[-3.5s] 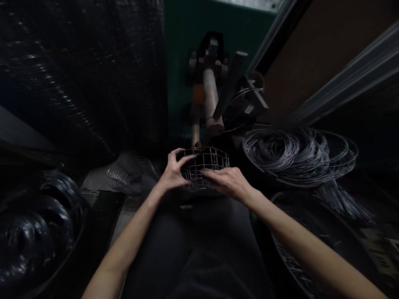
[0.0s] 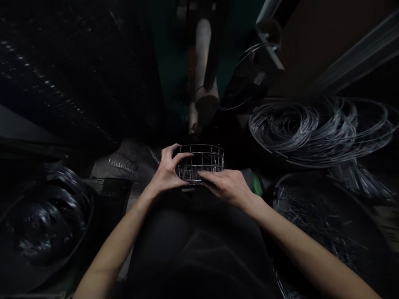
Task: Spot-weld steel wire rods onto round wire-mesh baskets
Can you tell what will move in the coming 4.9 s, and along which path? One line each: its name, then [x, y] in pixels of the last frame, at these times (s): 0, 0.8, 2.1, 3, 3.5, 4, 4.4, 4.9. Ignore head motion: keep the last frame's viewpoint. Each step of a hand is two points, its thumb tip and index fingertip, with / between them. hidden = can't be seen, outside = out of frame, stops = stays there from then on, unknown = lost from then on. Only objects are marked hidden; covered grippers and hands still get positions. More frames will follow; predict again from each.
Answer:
oval wire-mesh basket: [199, 164] [195, 150] [190, 139] [189, 169] [190, 159] [190, 160] [188, 154] [187, 154]
short steel wire rod: [202, 169] [196, 145] [197, 132] hidden hidden hidden hidden hidden
left hand: [193, 181]/[191, 155] [190, 164]/[187, 137] [188, 140]/[184, 116] [191, 183]/[189, 154] [195, 172]/[192, 149] [197, 175]/[191, 152] [195, 166]/[190, 142] [197, 163]/[188, 134]
right hand: [202, 180]/[197, 171] [200, 158]/[195, 153] [201, 130]/[200, 131] [206, 183]/[204, 181] [201, 172]/[196, 165] [205, 174]/[195, 166] [204, 164]/[195, 156] [201, 161]/[194, 152]

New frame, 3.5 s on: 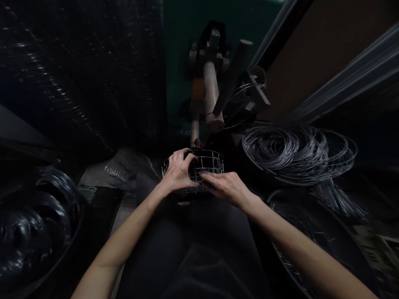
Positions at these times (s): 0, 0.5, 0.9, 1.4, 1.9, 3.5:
oval wire-mesh basket: [195, 170] [195, 171] [194, 165] [193, 165] [191, 158] [186, 153]
left hand: [198, 183]/[197, 161] [200, 185]/[196, 164] [199, 177]/[196, 154] [201, 174]/[195, 148] [200, 164]/[194, 138] [176, 177]/[180, 179]
right hand: [205, 183]/[200, 176] [208, 185]/[199, 177] [208, 176]/[199, 167] [205, 172]/[199, 164] [209, 159]/[204, 157] [212, 128]/[208, 132]

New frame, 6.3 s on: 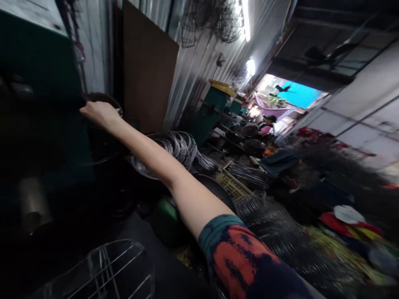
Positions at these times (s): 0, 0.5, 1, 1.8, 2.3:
oval wire-mesh basket: [100, 274] [100, 274] [100, 274] [100, 274] outside
flat oval wire grid: [106, 274] [106, 274] [129, 263] [104, 290] outside

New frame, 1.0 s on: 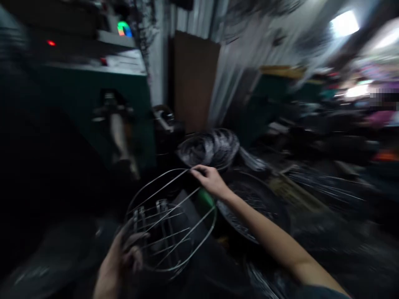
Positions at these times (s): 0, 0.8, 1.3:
oval wire-mesh basket: [161, 237] [161, 237] [151, 250]
flat oval wire grid: [171, 219] [158, 228] [155, 248]
left hand: [120, 244]/[126, 228] [81, 280]/[89, 265] [96, 252]/[99, 240]
right hand: [188, 170]/[186, 172] [186, 205]/[186, 209] [178, 215]/[177, 210]

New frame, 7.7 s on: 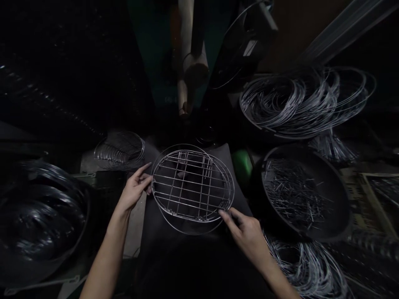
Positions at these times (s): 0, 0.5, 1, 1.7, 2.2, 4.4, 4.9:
oval wire-mesh basket: [192, 189] [194, 187] [196, 174] [197, 174] [197, 175] [208, 159] [202, 159]
flat oval wire grid: [193, 186] [194, 187] [196, 174] [197, 174] [197, 175] [209, 173] [203, 172]
left hand: [154, 177]/[151, 164] [150, 170]/[153, 165] [158, 171]/[154, 161] [162, 167]/[161, 160] [163, 169]/[160, 158] [193, 179]/[189, 143] [192, 176]/[184, 141]
right hand: [221, 212]/[228, 227] [236, 185]/[230, 180] [226, 166]/[224, 161] [223, 170]/[223, 166] [229, 166]/[228, 159] unknown

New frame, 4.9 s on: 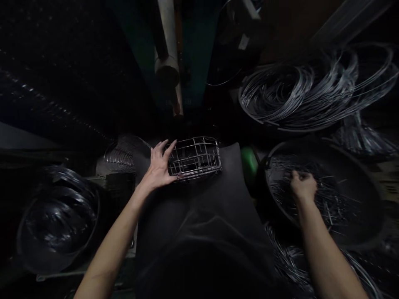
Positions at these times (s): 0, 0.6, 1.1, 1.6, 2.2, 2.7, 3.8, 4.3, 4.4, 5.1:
oval wire-mesh basket: [194, 159] [190, 155] [182, 146] [182, 134] [180, 128] [177, 133] [172, 116] [172, 120] [172, 128] [181, 136]
short steel wire rod: [295, 174] [216, 168] [181, 148] [178, 133] [176, 123] [176, 122] [178, 109] hidden hidden hidden
left hand: [185, 176]/[175, 141] [179, 172]/[177, 149] [173, 163]/[170, 138] [173, 152]/[170, 126] [172, 144]/[167, 116] [171, 143]/[166, 114] [168, 126]/[158, 90] [156, 135]/[129, 105] [157, 146]/[131, 109] [176, 152]/[169, 124]
right hand: [289, 165]/[287, 163] [219, 175]/[218, 170] [187, 160]/[179, 152] [183, 147]/[178, 142] [182, 139]/[176, 134] [181, 136]/[174, 131] [185, 111]/[183, 109] [223, 170]/[221, 175] [224, 167]/[220, 166] [185, 147]/[176, 139]

